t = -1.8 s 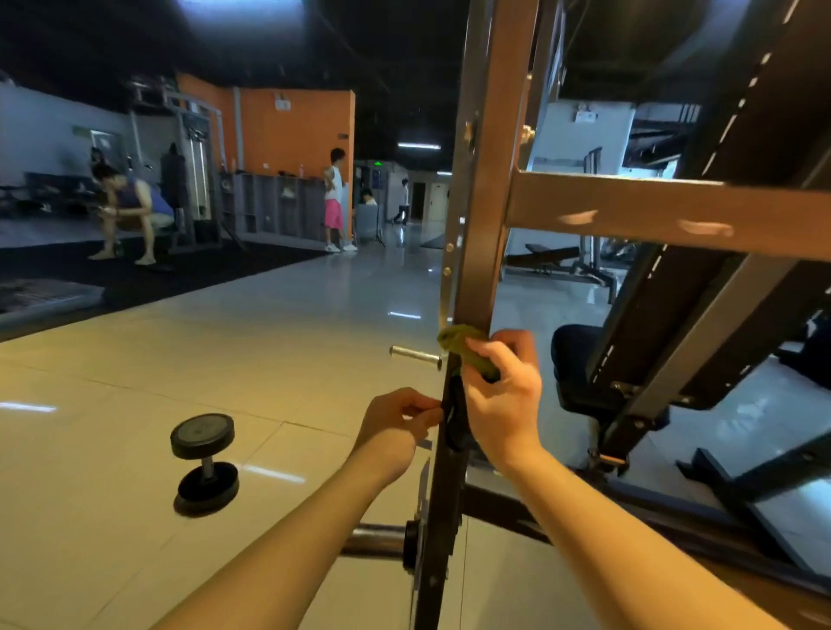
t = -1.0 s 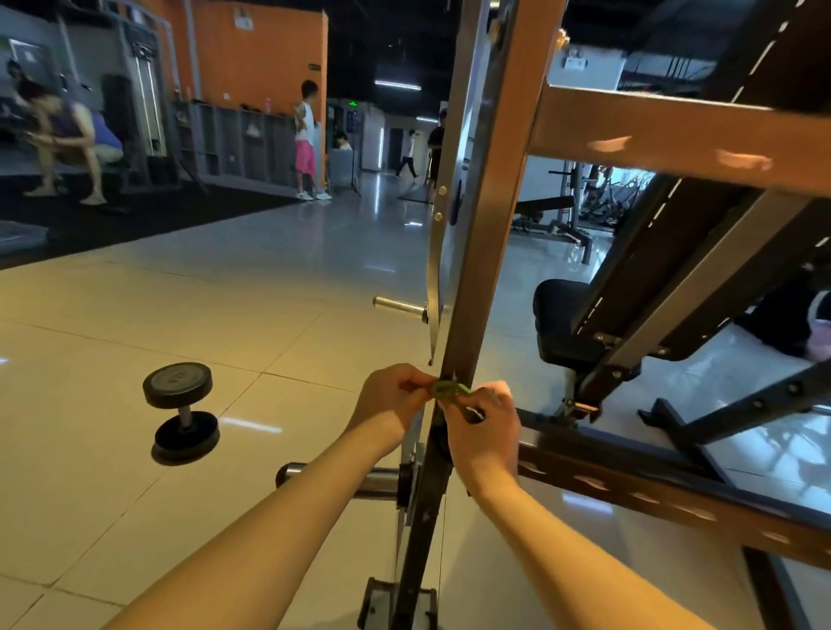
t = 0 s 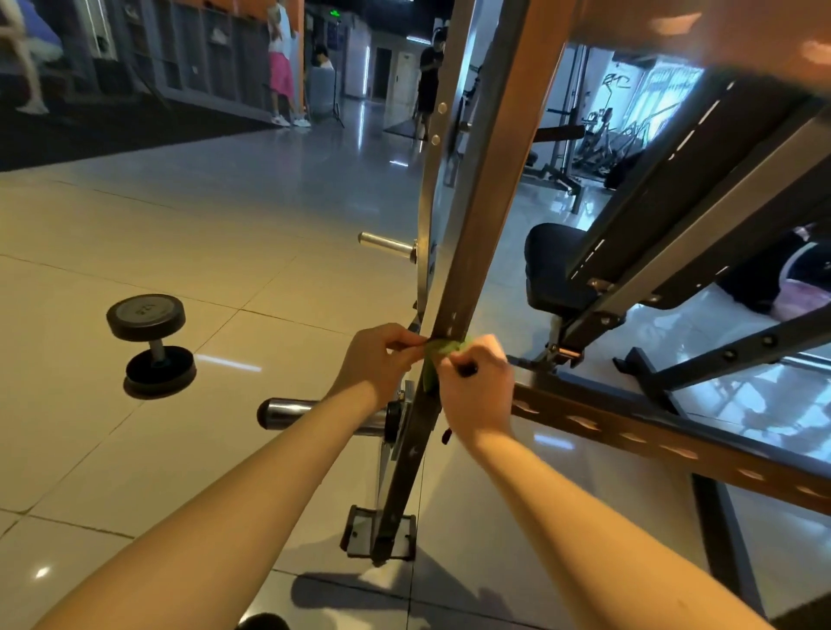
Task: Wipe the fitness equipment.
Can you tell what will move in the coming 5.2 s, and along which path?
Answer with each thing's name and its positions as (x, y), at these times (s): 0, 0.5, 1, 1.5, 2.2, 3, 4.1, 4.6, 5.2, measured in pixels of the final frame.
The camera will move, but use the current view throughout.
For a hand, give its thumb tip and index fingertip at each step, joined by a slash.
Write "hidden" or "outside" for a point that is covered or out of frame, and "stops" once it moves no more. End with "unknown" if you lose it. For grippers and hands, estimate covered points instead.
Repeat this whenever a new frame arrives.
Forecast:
green and black cleaning cloth: (441, 356) (458, 303) (455, 328) (457, 302) (424, 404) (411, 434) (411, 448) (403, 482) (397, 518)
left hand: (426, 344)/(427, 341) (423, 346)/(424, 346) (421, 354)/(423, 352) (418, 368)/(420, 366) (395, 414)/(400, 398) (401, 422)/(396, 394) (390, 452)/(389, 443) (391, 467)/(395, 466) (384, 503)/(390, 509)
right hand: (442, 349)/(447, 354) (457, 308)/(467, 314) (456, 328)/(463, 335) (456, 306)/(465, 314) (439, 401)/(439, 409) (427, 428)/(430, 441) (419, 440)/(427, 449) (405, 474)/(414, 475) (398, 512)/(401, 510)

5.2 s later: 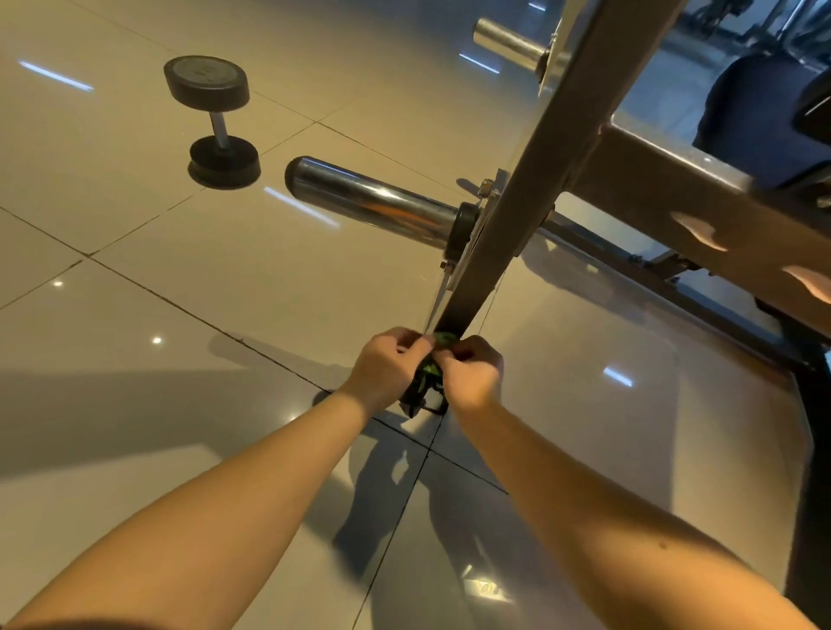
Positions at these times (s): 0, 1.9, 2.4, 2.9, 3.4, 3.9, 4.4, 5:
green and black cleaning cloth: (436, 359) (424, 346) (397, 377) (460, 274) outside (702, 174) (738, 177) (680, 116)
left hand: (426, 336)/(431, 345) (415, 365)/(430, 357) (399, 381)/(383, 370) (471, 247)/(479, 243) (669, 27)/outside (659, 59)/outside (674, 140)/(687, 106) (602, 122)/(612, 83)
right hand: (440, 354)/(444, 353) (448, 326)/(463, 303) (449, 327)/(473, 310) (502, 251)/(462, 263) outside (721, 186)/(700, 138) (751, 199)/(737, 193) (692, 142)/(687, 113)

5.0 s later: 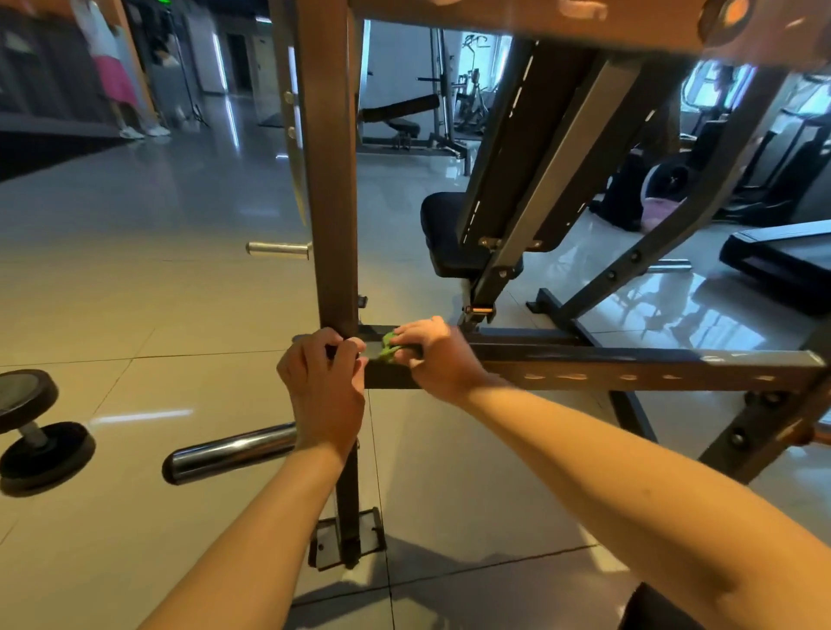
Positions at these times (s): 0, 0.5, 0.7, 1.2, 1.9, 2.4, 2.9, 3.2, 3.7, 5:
green and black cleaning cloth: (390, 347) (383, 346) (504, 348) (507, 349) (602, 351) (597, 346) (570, 352) (530, 347) (578, 352) (654, 354)
left hand: (358, 363)/(351, 349) (356, 358)/(352, 349) (380, 366)/(372, 351) (435, 349)/(429, 354) (468, 349)/(465, 357) (484, 350)/(486, 360) (493, 351)/(490, 359) (498, 349)/(495, 357) (546, 348)/(546, 357) (591, 349)/(588, 355)
right hand: (401, 357)/(392, 343) (393, 349)/(388, 343) (509, 349)/(495, 347) (516, 353)/(502, 349) (609, 354)/(594, 349) (598, 353)/(585, 349) (578, 364)/(566, 354) (535, 362)/(524, 353) (580, 366)/(570, 360) (651, 359)/(640, 349)

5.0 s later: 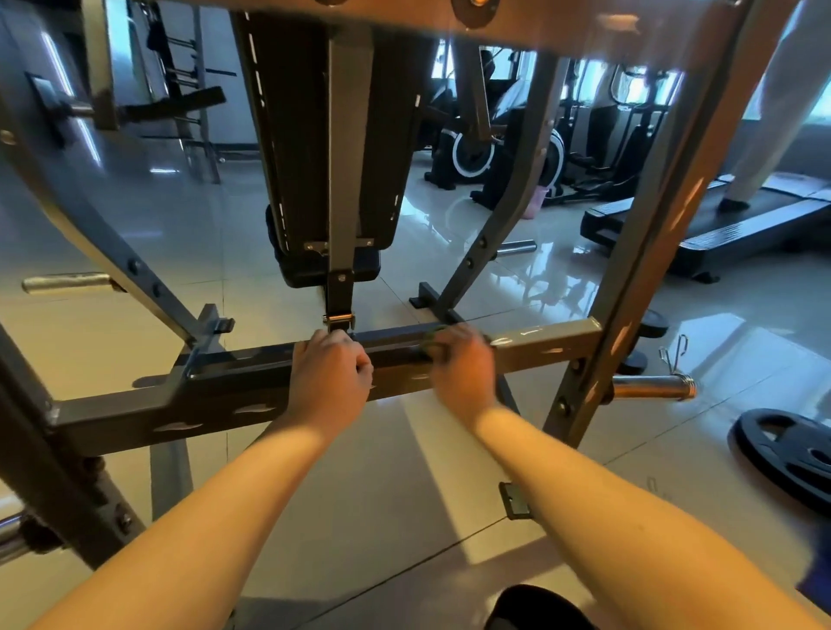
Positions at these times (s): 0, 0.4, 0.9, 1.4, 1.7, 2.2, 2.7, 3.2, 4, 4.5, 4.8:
green and black cleaning cloth: (438, 348) (505, 326) (524, 320) (524, 321) (516, 327) (489, 331) (443, 352) (561, 357) (541, 365) (550, 355) (536, 353)
left hand: (367, 355)/(367, 362) (412, 347)/(411, 355) (434, 343)/(434, 352) (436, 346)/(434, 348) (458, 341)/(456, 345) (466, 345)/(466, 351) (409, 357)/(408, 361) (472, 349)/(469, 334) stops
right hand: (435, 354)/(425, 345) (505, 334)/(496, 340) (524, 328)/(513, 333) (526, 330)/(518, 327) (521, 333)/(511, 330) (493, 340)/(484, 338) (448, 353)/(440, 338) (571, 340)/(574, 343) (539, 362)/(544, 357) (548, 354)/(548, 347) (532, 346)/(534, 343)

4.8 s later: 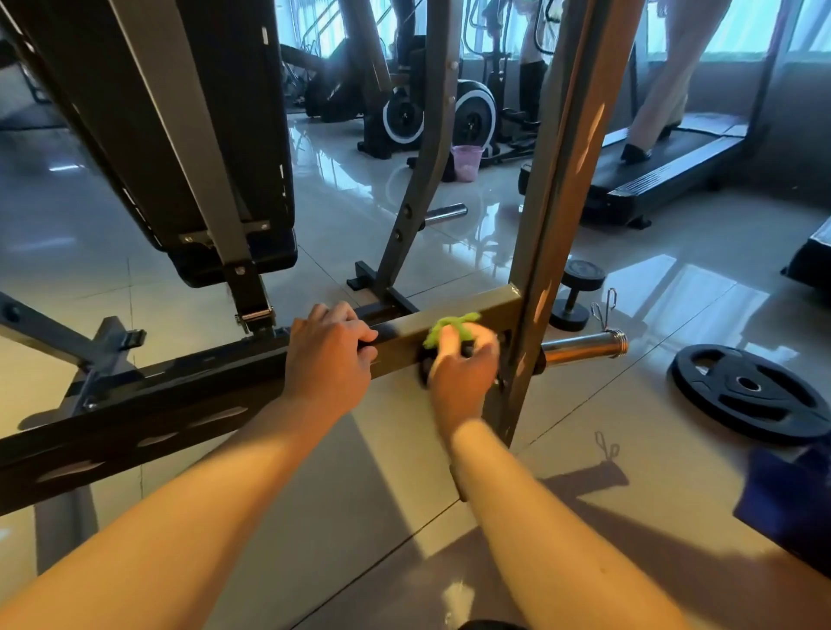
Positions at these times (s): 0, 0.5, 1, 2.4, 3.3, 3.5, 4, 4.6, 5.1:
green and black cleaning cloth: (444, 336) (467, 335) (409, 352) (349, 386) (268, 409) (292, 398) (244, 415) (245, 421) (170, 446)
left hand: (370, 344)/(373, 327) (352, 343)/(361, 330) (283, 364)/(281, 363) (148, 408)/(148, 408) (80, 426)/(80, 424) (56, 430)/(55, 428) outside outside outside
right hand: (439, 330)/(441, 326) (463, 329)/(477, 322) (404, 352)/(418, 339) (355, 381)/(368, 365) (272, 404)/(285, 387) (298, 393)/(313, 380) (252, 404)/(267, 390) (254, 410)/(267, 399) (179, 435)/(196, 417)

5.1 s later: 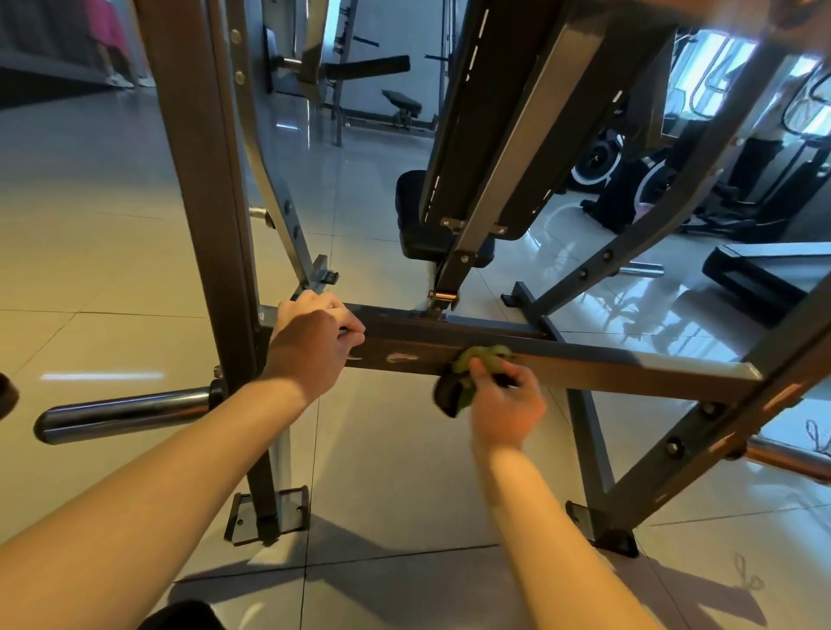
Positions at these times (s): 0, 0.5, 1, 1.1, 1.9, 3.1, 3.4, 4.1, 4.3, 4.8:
green and black cleaning cloth: (467, 372) (367, 376) (356, 383) (349, 377) (367, 360) (357, 350) (448, 356) (486, 364) (422, 345) (415, 247)
left hand: (359, 326)/(360, 324) (354, 323)/(356, 322) (366, 365)/(354, 362) (354, 372)/(340, 358) (383, 365)/(379, 358) (364, 357)/(361, 359) (448, 367)/(449, 365) (485, 384)/(487, 371) (426, 344)/(423, 335) (383, 162)/(393, 215)
right hand: (477, 367)/(492, 360) (372, 365)/(382, 362) (371, 371)/(365, 353) (366, 379)/(357, 353) (449, 362)/(443, 337) (460, 359)/(453, 336) (504, 370)/(494, 344) (502, 366)/(494, 341) (495, 353)/(481, 328) (409, 228)/(410, 239)

